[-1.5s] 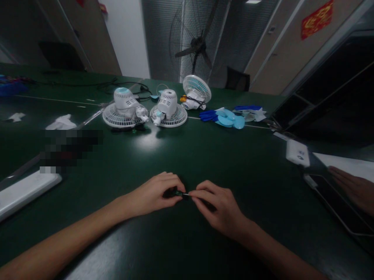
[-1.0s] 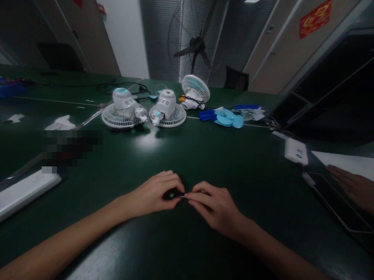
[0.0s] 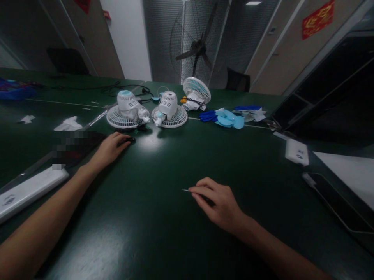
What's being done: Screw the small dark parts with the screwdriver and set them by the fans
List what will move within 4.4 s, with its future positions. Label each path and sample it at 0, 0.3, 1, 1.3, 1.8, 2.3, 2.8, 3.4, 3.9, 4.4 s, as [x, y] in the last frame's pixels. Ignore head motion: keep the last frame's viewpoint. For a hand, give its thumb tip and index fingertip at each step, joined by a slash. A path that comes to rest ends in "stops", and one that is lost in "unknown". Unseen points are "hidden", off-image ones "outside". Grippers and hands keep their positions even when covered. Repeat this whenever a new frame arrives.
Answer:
small dark plastic part: [129, 139] [131, 141] [131, 140] [131, 141] [175, 184] [174, 186] [175, 188] [174, 188] [174, 188] [165, 164]
left hand: [132, 143]/[132, 139] [125, 147]/[125, 143] [134, 140]/[131, 139] [134, 141]/[131, 138] [177, 188]/[180, 184] [179, 193]/[180, 189] [179, 196]/[180, 192] [180, 195]/[180, 191] [180, 195]/[180, 192] [162, 168]/[168, 165]
right hand: [196, 195]/[189, 191] [196, 195]/[188, 191] [196, 195]/[188, 191] [196, 195]/[188, 191] [196, 194]/[188, 191] [196, 194]/[188, 191] [195, 195]/[188, 191] [194, 196]/[186, 190] [188, 197]/[181, 190] [195, 192]/[189, 187]

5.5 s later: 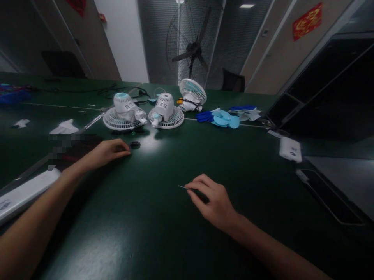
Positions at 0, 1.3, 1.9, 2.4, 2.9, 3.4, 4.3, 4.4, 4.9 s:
small dark screwdriver: [196, 193] [197, 193] [197, 193] [194, 194] [195, 194] [189, 196] [194, 193] stops
small dark plastic part: [135, 145] [136, 145] [138, 145] [168, 175] [169, 187] [169, 189] [136, 144] [131, 142] [130, 144]
left hand: [131, 154]/[129, 150] [137, 144]/[135, 146] [140, 146]/[138, 144] [170, 178]/[171, 177] [175, 193]/[178, 188] [175, 195]/[179, 190] [137, 148]/[139, 143] [133, 146]/[134, 141] [125, 149]/[125, 147]

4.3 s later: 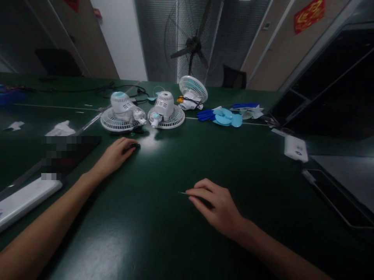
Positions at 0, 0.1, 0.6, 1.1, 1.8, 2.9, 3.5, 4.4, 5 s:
small dark screwdriver: [198, 198] [198, 198] [198, 198] [198, 199] [197, 199] [197, 201] [200, 194] [202, 192] [207, 192]
left hand: [137, 150]/[139, 145] [132, 148]/[134, 143] [124, 152]/[124, 149] [126, 143]/[124, 142] [129, 145]/[129, 143] [135, 149]/[135, 144] stops
right hand: [194, 198]/[185, 193] [194, 198]/[185, 193] [193, 199]/[186, 194] [193, 199]/[185, 194] [192, 199]/[185, 195] [195, 202]/[185, 200] [196, 198]/[189, 192] [199, 197]/[192, 192] [204, 196]/[196, 191]

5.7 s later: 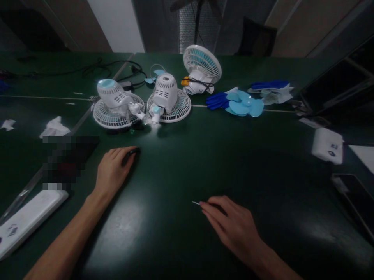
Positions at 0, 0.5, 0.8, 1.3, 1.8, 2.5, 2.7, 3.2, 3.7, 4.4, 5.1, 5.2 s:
small dark screwdriver: [212, 207] [213, 210] [209, 210] [210, 222] [212, 227] [208, 230] [206, 230] [203, 224] [198, 224] [196, 220] [208, 237] [210, 235]
small dark plastic part: [132, 154] [132, 154] [133, 155] [175, 204] [181, 220] [181, 222] [179, 222] [178, 221] [175, 223] [176, 219] stops
left hand: [135, 155]/[136, 149] [134, 155]/[135, 148] [136, 157]/[138, 150] [179, 211]/[183, 203] [186, 231]/[189, 219] [190, 237]/[190, 223] [190, 237]/[190, 223] [190, 233]/[186, 222] [190, 236]/[187, 225] [187, 231]/[185, 222] [181, 233]/[184, 221] [180, 230]/[182, 221]
right hand: [210, 212]/[200, 205] [210, 211]/[200, 205] [207, 214]/[200, 205] [206, 225]/[199, 216] [207, 228]/[201, 221] [203, 234]/[195, 223] [203, 235]/[194, 222] [198, 228]/[198, 220] [197, 228]/[197, 222] [193, 227]/[192, 219] [217, 249]/[216, 225] [216, 247]/[217, 232]

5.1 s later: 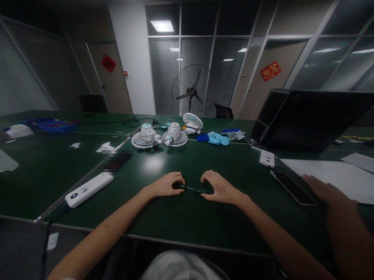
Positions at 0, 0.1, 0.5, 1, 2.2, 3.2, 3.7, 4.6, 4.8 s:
right hand: [204, 195]/[202, 184] [203, 195]/[203, 189] [200, 190]/[200, 187] [198, 190]/[197, 185] [194, 192]/[192, 188] [192, 192]/[190, 189] [190, 190]/[190, 191] [197, 185]/[197, 186] [196, 185]/[196, 186]

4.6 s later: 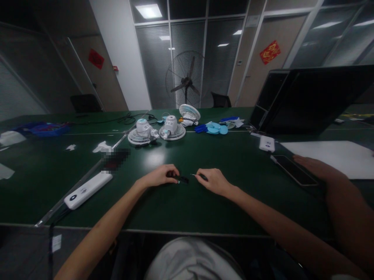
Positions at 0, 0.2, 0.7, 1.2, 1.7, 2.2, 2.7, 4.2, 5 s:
small dark plastic part: [181, 179] [182, 178] [162, 159] [154, 156] [154, 156] [154, 156] [182, 174] [148, 155] [149, 155]
left hand: [179, 183]/[180, 177] [183, 183]/[186, 177] [164, 161]/[165, 159] [151, 153]/[149, 152] [154, 153]/[154, 153] [154, 154]/[154, 154] [183, 177]/[185, 174] [150, 156]/[149, 153] [147, 152]/[146, 152]

